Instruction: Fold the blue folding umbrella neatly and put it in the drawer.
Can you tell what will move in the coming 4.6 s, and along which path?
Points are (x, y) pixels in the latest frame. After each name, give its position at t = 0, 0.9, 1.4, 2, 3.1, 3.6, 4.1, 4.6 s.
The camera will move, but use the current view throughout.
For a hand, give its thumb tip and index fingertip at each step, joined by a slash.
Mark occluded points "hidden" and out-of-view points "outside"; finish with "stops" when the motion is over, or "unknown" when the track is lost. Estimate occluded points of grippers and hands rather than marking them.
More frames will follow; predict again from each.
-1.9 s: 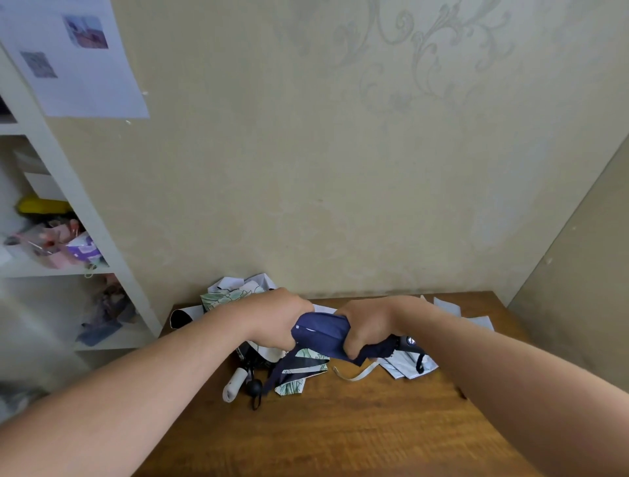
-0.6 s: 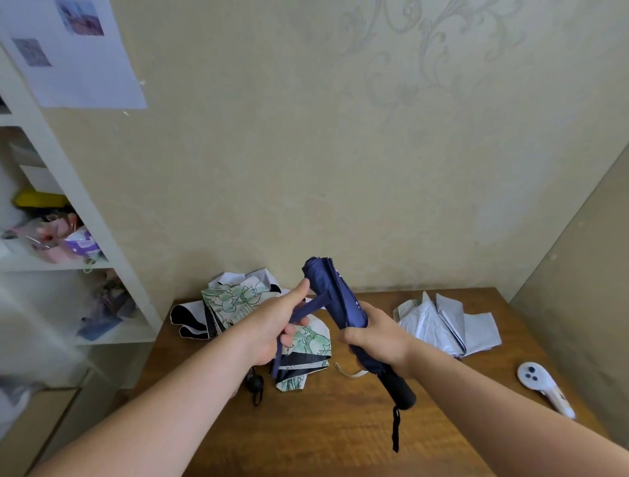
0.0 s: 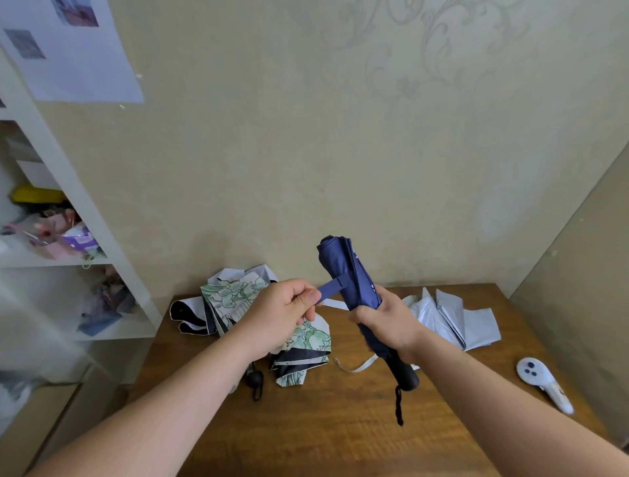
navy blue folding umbrella: (365, 305) (341, 312) (323, 325) (303, 292) (326, 300) (337, 307) (346, 305) (346, 309)
left hand: (314, 291)/(320, 303) (315, 290)/(325, 302) (333, 293)/(342, 294) (292, 258)/(291, 264) (305, 269)/(307, 274) (320, 284)/(326, 276) (330, 284)/(337, 273) (331, 278)/(329, 275)
right hand: (353, 317)/(364, 308) (333, 336)/(328, 330) unknown

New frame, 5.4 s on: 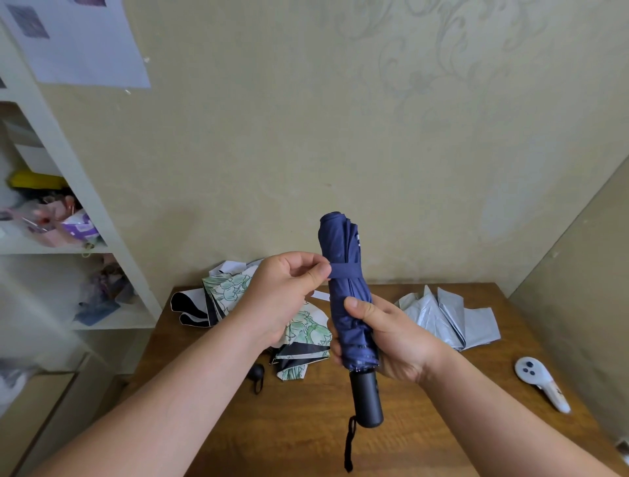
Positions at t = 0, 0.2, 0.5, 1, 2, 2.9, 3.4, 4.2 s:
navy blue folding umbrella: (350, 310) (347, 306) (347, 307) (319, 330) (331, 322) (520, 371) (477, 416) (454, 420)
left hand: (326, 267)/(328, 265) (330, 259)/(331, 257) (326, 263)/(314, 263) (313, 259)/(341, 245) (336, 258)/(326, 260) (502, 314)/(491, 321) (443, 396)/(435, 396) (433, 427)/(426, 394)
right hand: (339, 303)/(336, 309) (337, 301)/(333, 300) (331, 307)/(328, 294) (309, 369)/(294, 336) (314, 347)/(320, 336) (557, 402)/(563, 413) (518, 434)/(522, 416) outside

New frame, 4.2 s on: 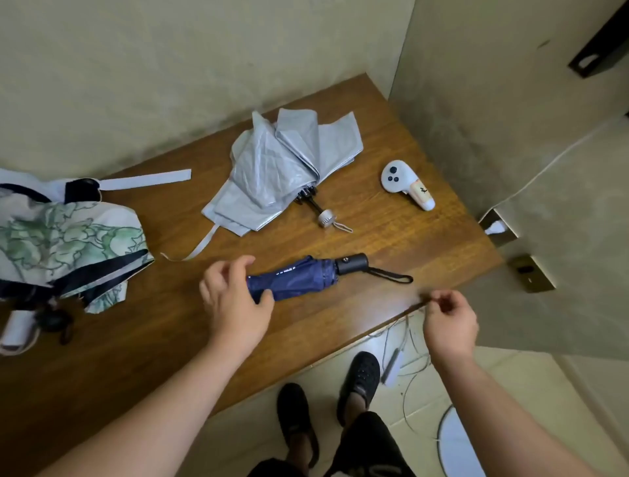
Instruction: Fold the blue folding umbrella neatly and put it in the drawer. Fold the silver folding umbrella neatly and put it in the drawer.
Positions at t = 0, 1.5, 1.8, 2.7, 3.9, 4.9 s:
navy blue folding umbrella: (297, 277) (299, 282) (308, 271) (476, 372) (451, 309) hidden
silver folding umbrella: (282, 172) (282, 172) (282, 172) (282, 172) (282, 172) (282, 158)
wooden desk drawer: hidden (424, 352) (447, 369) (447, 369) (447, 369) hidden
left hand: (270, 297)/(255, 265) (383, 327)/(401, 310) (327, 280)/(325, 250) (425, 360)/(461, 341) (361, 307)/(380, 302) (203, 253)/(212, 237)
right hand: (433, 304)/(428, 300) (469, 406)/(465, 399) (480, 328)/(475, 316) (474, 405)/(500, 388) (451, 314)/(450, 289) (317, 204)/(315, 202)

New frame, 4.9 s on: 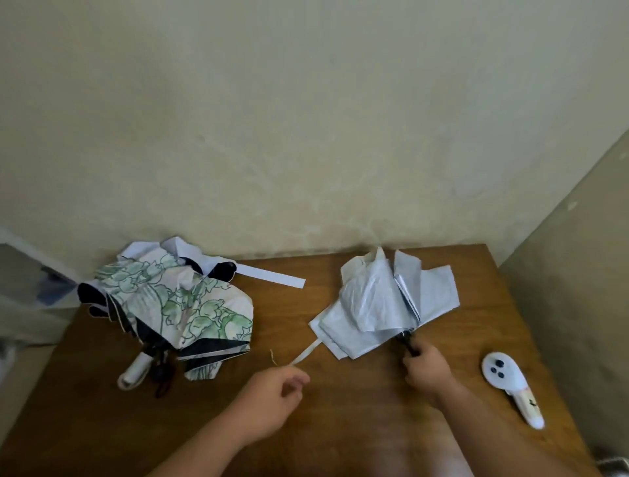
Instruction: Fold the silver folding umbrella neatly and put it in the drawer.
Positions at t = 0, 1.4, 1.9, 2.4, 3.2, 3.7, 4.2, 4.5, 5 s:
silver folding umbrella: (387, 305) (138, 289) (161, 263) (186, 357) (231, 374) (209, 413) (254, 375) (229, 359) (227, 350)
left hand: (301, 390)/(312, 376) (60, 283)/(96, 305) (62, 274)/(74, 226) (151, 342)/(152, 306) (154, 321)/(156, 260) (148, 375)/(190, 358) (195, 326)/(195, 330) (192, 250)/(192, 256) (217, 289)/(236, 285)
right hand: (408, 363)/(405, 358) (183, 389)/(197, 388) (233, 319)/(242, 354) (234, 327)/(283, 353) (251, 363)/(263, 340) (226, 352)/(267, 376) (278, 324)/(305, 341) (254, 302)/(269, 323) (233, 347)/(267, 320)

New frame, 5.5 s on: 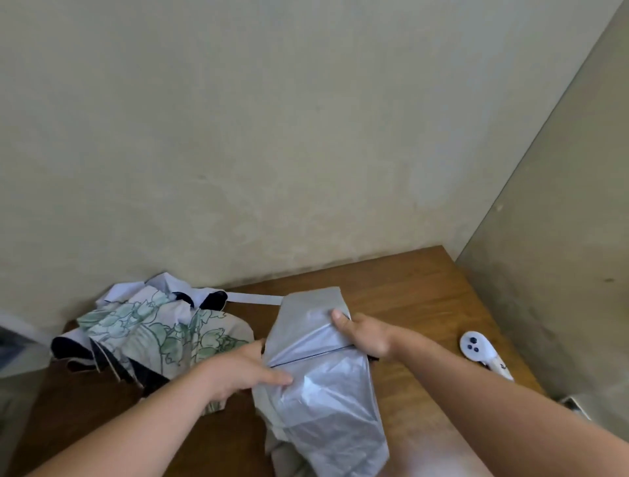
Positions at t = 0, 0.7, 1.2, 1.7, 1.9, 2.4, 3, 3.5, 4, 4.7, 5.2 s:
silver folding umbrella: (316, 364) (324, 306) (332, 335) (335, 361) (338, 370) (338, 378) (338, 380) (341, 380) (345, 378) (342, 379) (338, 378)
left hand: (298, 388)/(295, 357) (318, 344)/(311, 308) (326, 414)/(320, 401) outside outside/(320, 476) outside outside (341, 354)/(337, 317) (320, 383)/(328, 346) (330, 387)/(328, 351) (337, 456)/(348, 416)
right hand: (325, 308)/(335, 327) (343, 327)/(346, 313) (365, 409)/(355, 391) (373, 473)/outside outside outside/(382, 476) outside (374, 347)/(363, 316) (366, 376)/(360, 341) (369, 378)/(363, 363) (382, 427)/(377, 423)

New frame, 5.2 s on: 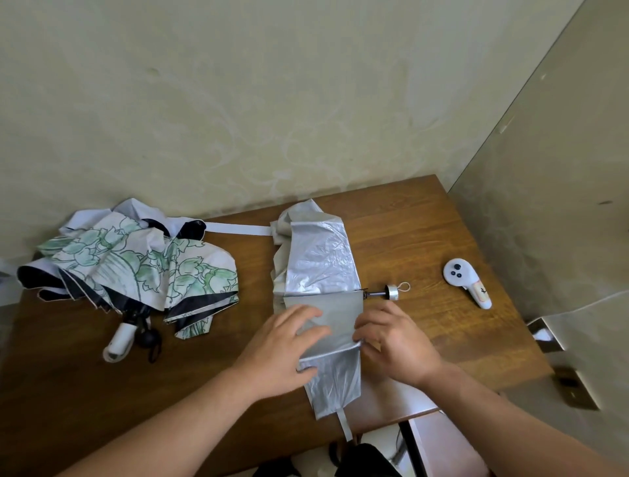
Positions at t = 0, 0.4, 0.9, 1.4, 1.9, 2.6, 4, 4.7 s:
silver folding umbrella: (319, 300) (322, 303) (322, 305) (321, 304) (323, 308) (327, 304) (328, 318) (323, 313)
left hand: (317, 368)/(329, 333) (305, 405)/(314, 400) (322, 418)/(328, 407) (317, 378)/(329, 371) (317, 377)/(319, 365) (326, 264)/(301, 233) (318, 331)/(324, 326) (307, 400)/(317, 394)
right hand: (362, 343)/(356, 340) (360, 388)/(359, 384) (351, 396)/(346, 386) (360, 380)/(351, 372) (357, 365)/(353, 361) (342, 262)/(347, 239) (367, 329)/(355, 306) (369, 387)/(366, 381)

